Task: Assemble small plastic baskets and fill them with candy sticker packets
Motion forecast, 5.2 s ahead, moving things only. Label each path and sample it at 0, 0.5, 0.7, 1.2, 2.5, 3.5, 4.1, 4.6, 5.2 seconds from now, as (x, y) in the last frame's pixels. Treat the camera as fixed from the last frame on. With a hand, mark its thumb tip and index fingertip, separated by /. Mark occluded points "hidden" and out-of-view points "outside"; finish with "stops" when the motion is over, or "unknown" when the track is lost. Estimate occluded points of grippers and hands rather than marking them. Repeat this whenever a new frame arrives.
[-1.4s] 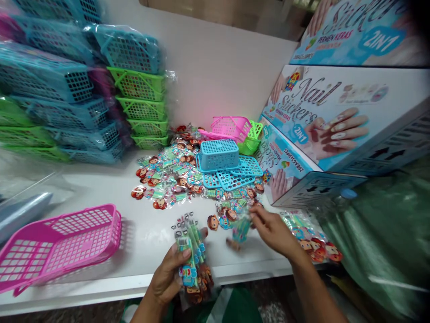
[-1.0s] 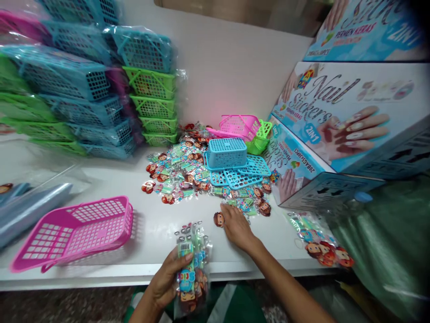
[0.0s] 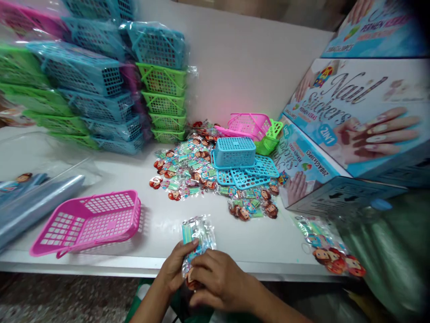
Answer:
bunch of candy sticker packets: (198, 251) (201, 259) (204, 257) (199, 259) (188, 254) (185, 253) (192, 261) (193, 258) (197, 266)
candy sticker packet: hidden hidden hidden hidden hidden (206, 186) (211, 198) stops
left hand: (195, 237)/(202, 242) (202, 243)/(205, 244) (204, 241)/(208, 245) (198, 239)/(201, 241) (185, 235)/(193, 235) (182, 238)/(187, 238) (190, 242)/(195, 244) (190, 242)/(199, 239) (197, 251)/(204, 242)
right hand: (197, 288)/(196, 274) (249, 220)/(244, 212) (245, 232)/(234, 220) (234, 224)/(243, 209) (212, 200)/(211, 202) (215, 192)/(214, 193) (229, 215)/(232, 205) (233, 231)/(227, 227) (251, 217)/(246, 212)

